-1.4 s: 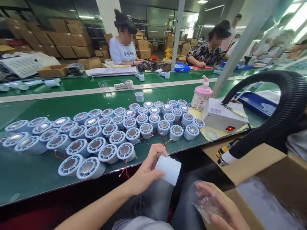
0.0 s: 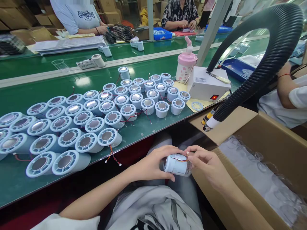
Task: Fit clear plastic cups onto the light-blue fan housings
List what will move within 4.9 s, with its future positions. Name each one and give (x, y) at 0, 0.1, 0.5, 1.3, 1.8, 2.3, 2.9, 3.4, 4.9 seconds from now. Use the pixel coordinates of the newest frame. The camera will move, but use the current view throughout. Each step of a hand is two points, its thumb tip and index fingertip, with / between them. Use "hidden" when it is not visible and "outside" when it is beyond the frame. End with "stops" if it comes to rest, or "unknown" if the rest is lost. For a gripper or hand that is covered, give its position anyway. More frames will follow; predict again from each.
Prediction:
light-blue fan housing: (176, 164) (178, 163) (179, 164) (180, 168) (180, 169) (181, 161) (185, 166) (183, 169) (183, 172)
clear plastic cup: (181, 166) (182, 165) (184, 165) (184, 169) (186, 170) (188, 163) (200, 169) (201, 173) (186, 174)
left hand: (179, 185)/(185, 155) (180, 181)/(184, 153) (180, 187)/(184, 149) (177, 192)/(187, 155) (177, 191)/(187, 155) (179, 183)/(185, 147) (181, 187)/(189, 152) (183, 188)/(189, 160) (180, 191)/(186, 155)
right hand: (188, 156)/(192, 170) (189, 159)/(191, 167) (188, 177)/(187, 160) (191, 162)/(186, 159) (191, 151)/(186, 166) (188, 149)/(177, 164) (196, 153)/(190, 173) (200, 153)/(197, 171) (191, 188)/(188, 165)

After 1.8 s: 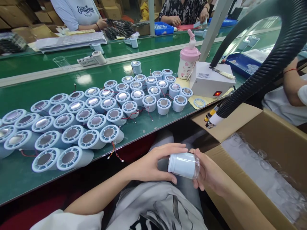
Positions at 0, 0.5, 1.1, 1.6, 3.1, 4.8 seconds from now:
light-blue fan housing: (182, 165) (183, 158) (187, 162) (185, 166) (184, 168) (126, 70)
clear plastic cup: (189, 166) (191, 159) (202, 165) (204, 169) (189, 170) (100, 67)
light-blue fan housing: (111, 134) (111, 134) (111, 134) (111, 134) (111, 134) (108, 146)
left hand: (179, 186)/(189, 151) (181, 179)/(187, 144) (183, 183)/(191, 148) (185, 184)/(191, 157) (182, 187)/(188, 152) (97, 159)/(112, 155)
right hand: (193, 148)/(188, 163) (190, 145)/(179, 160) (198, 150)/(192, 170) (202, 149)/(198, 167) (192, 184)/(190, 161) unknown

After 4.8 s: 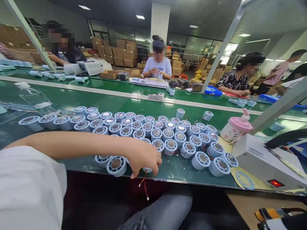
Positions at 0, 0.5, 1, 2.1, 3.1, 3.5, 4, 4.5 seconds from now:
light-blue fan housing: (148, 166) (163, 184) (195, 225) (212, 228) outside outside outside outside
left hand: (141, 174)/(153, 180) (170, 168)/(170, 178) (207, 210)/(207, 226) outside/(217, 217) outside outside outside outside

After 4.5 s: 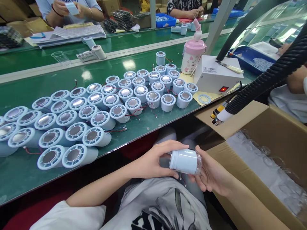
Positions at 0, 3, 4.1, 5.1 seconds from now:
light-blue fan housing: (184, 161) (162, 54) stops
clear plastic cup: (191, 162) (162, 56) stops
light-blue fan housing: (119, 113) (142, 147) (169, 153) (178, 156)
clear plastic cup: hidden (197, 163) (184, 158) (184, 159)
left hand: (180, 182)/(190, 149) (137, 124)/(147, 143) (177, 149)/(178, 149) (178, 178)/(183, 142)
right hand: (192, 147)/(188, 175) (194, 169)/(186, 153) (179, 162)/(178, 163) (188, 169)/(187, 153)

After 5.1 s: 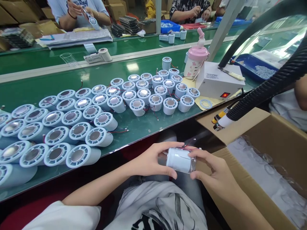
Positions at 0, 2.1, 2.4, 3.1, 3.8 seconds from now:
light-blue fan housing: (179, 160) (25, 129) stops
clear plastic cup: (186, 162) hidden hidden (172, 159) (179, 161)
light-blue fan housing: (99, 137) (99, 143) (116, 151) (166, 157) (173, 159)
left hand: (179, 181)/(185, 145) (108, 145)/(93, 141) (116, 146)/(115, 145) (170, 176)/(171, 148) (171, 181)/(177, 145)

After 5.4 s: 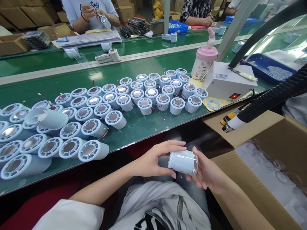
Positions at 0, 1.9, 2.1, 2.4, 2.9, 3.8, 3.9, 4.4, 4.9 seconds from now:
clear plastic cup: (189, 163) (126, 70) stops
light-blue fan housing: (182, 162) (125, 67) stops
light-blue fan housing: (94, 151) (94, 151) (94, 151) (96, 158) (143, 163) (181, 157) (181, 155) (183, 158) (185, 160)
clear plastic cup: hidden hidden hidden hidden (182, 170) (186, 159) (186, 157) (189, 160) (192, 161)
left hand: (177, 182)/(188, 151) (142, 53)/(137, 55) (110, 87)/(95, 94) (98, 164)/(80, 158) (135, 150)/(144, 155) (183, 176)/(190, 147) (184, 172)/(188, 145) (183, 177)/(189, 144) (183, 180)/(192, 145)

